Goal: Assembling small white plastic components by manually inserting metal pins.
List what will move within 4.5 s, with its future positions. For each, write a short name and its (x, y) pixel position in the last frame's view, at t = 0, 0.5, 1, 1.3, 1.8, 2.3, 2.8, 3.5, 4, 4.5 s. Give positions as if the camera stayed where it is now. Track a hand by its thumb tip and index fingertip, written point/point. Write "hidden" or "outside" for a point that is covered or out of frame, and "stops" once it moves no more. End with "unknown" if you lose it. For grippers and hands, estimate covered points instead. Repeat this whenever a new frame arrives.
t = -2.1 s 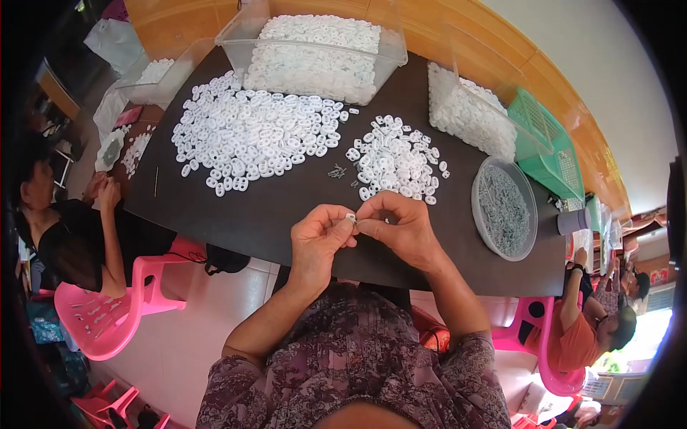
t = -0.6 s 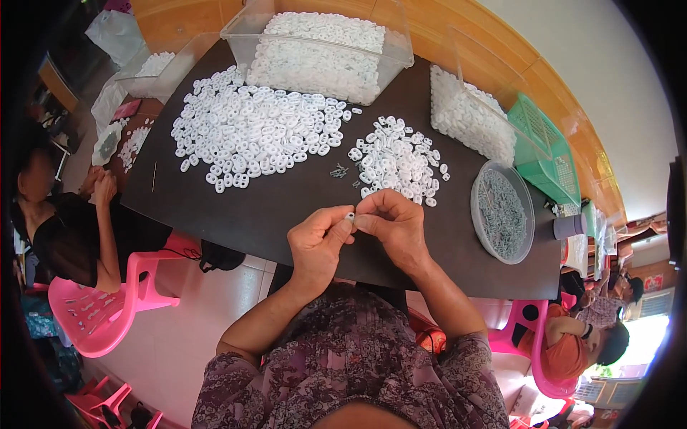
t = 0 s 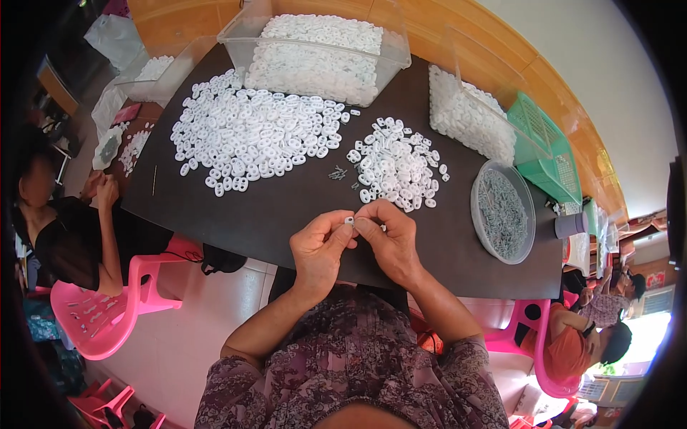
small white plastic insert: (349, 220) (348, 221) (352, 221) (364, 223) (355, 225) (350, 223) (350, 224) (347, 223) (349, 217) (354, 222)
small metal spring pin: hidden (356, 222) (360, 223) (372, 226) (361, 227) (357, 225) (355, 226) hidden hidden hidden
white oval two-hole plastic shell: (429, 203) (428, 203) (428, 203) (397, 222) (370, 221) (365, 221) (361, 221) (353, 223) (354, 217) (359, 225)
left hand: (349, 225)/(351, 213) (348, 225)/(350, 214) (351, 224)/(354, 214) (362, 225)/(366, 219) (356, 231)/(358, 219) (350, 229)/(352, 218) (351, 228)/(353, 218) (349, 228)/(355, 209) (346, 220)/(351, 201) (346, 227)/(353, 209)
right hand: (359, 222)/(358, 223) (415, 211)/(418, 204) (430, 210)/(433, 205) (400, 227)/(396, 228) (377, 225)/(372, 227) (374, 223)/(369, 225) (368, 225)/(367, 226) (363, 225)/(361, 223) (354, 235)/(359, 213) (358, 237)/(362, 219)

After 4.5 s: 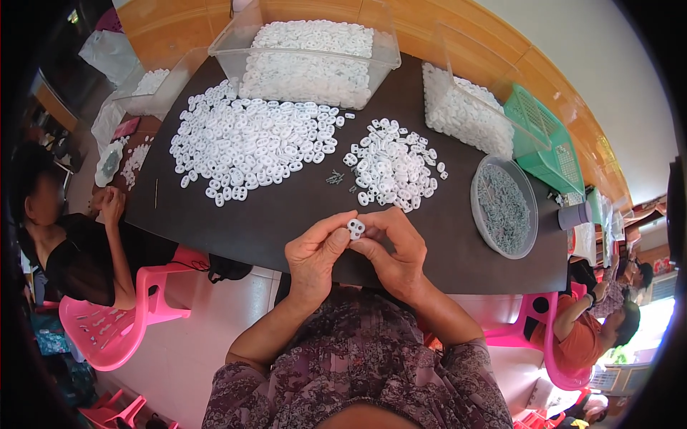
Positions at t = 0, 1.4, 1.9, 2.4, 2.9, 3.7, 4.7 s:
small white plastic insert: (352, 225) (340, 231) (339, 238) (335, 235) (335, 237) (332, 240) (324, 243)
white oval two-hole plastic shell: (356, 228) (344, 233) (343, 239) (340, 237) (339, 239) (336, 242) (328, 245)
left hand: (345, 230)/(351, 213) (333, 234)/(337, 216) (336, 241)/(338, 223) (333, 240)/(334, 220) (332, 241)/(334, 221) (327, 242)/(330, 228) (318, 247)/(321, 231)
right hand: (357, 240)/(360, 223) (343, 244)/(351, 224) (342, 248)/(353, 230) (339, 248)/(347, 226) (336, 248)/(345, 231) (332, 252)/(341, 233) (324, 258)/(332, 233)

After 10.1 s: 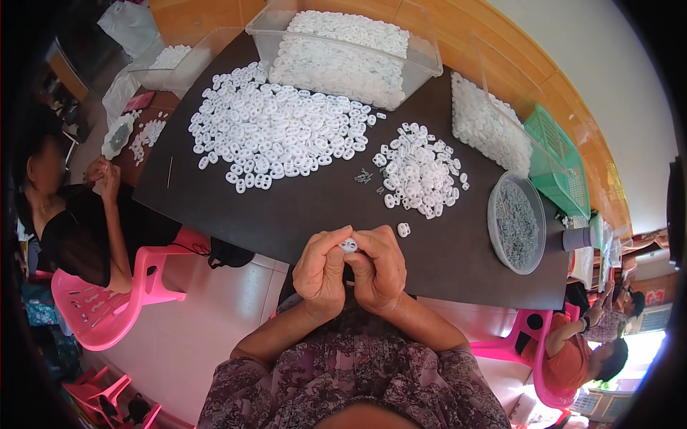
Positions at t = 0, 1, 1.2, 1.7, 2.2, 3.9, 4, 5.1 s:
left hand: (338, 247)/(344, 230) (337, 241)/(344, 225) (337, 240)/(344, 226) (334, 237)/(343, 223) (334, 237)/(342, 222) (355, 234)/(357, 221) stops
right hand: (345, 251)/(355, 234) (349, 244)/(354, 231) (349, 244)/(354, 231) (350, 243)/(354, 233) (350, 241)/(353, 233) (447, 189)/(442, 184) (442, 197)/(435, 193) (409, 213)/(398, 206)

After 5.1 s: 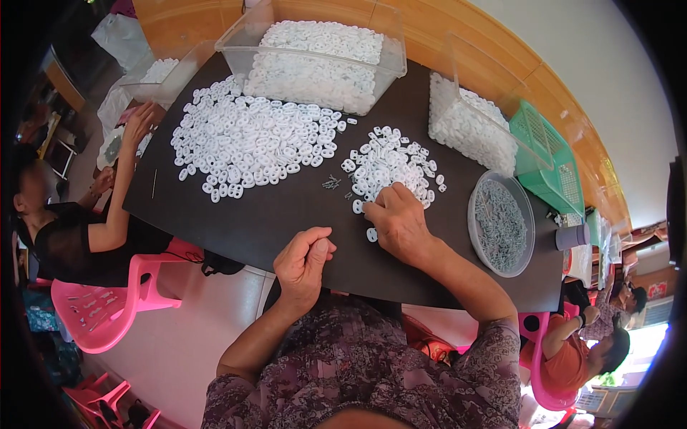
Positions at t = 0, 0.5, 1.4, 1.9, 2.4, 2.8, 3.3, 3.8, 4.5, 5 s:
small white plastic insert: hidden (364, 211) (344, 234) (334, 238) (334, 239) stops
small metal spring pin: hidden hidden hidden (341, 241) (341, 240) (342, 241) (352, 185) hidden hidden hidden
right hand: (381, 217)/(369, 210) (375, 214)/(370, 208) (351, 239)/(357, 236) (345, 247)/(348, 244) (347, 242)/(348, 237) (349, 244)/(349, 239) (362, 191)/(359, 186) (349, 180)/(346, 176) (354, 182)/(353, 181) (352, 184)/(351, 182)

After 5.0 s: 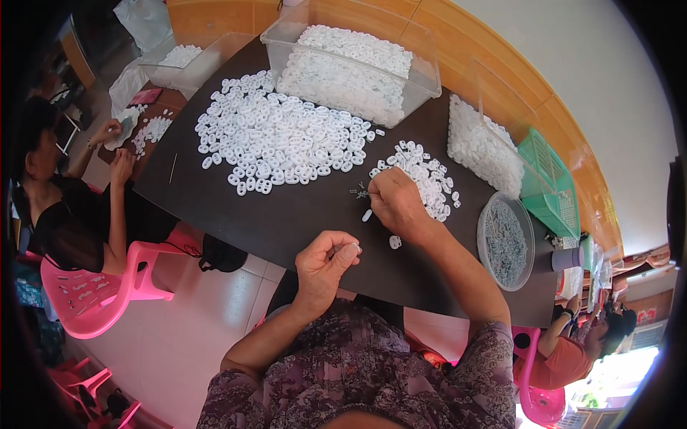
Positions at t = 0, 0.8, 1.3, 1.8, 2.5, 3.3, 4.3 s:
small metal spring pin: (366, 192) (362, 215) (359, 241) (358, 244) (359, 245) (355, 244) hidden
right hand: (377, 193)/(377, 191) (374, 219)/(372, 211) (365, 245)/(366, 233) (365, 247)/(365, 236) (363, 248)/(365, 237) (360, 248)/(361, 237) (360, 246)/(361, 244)

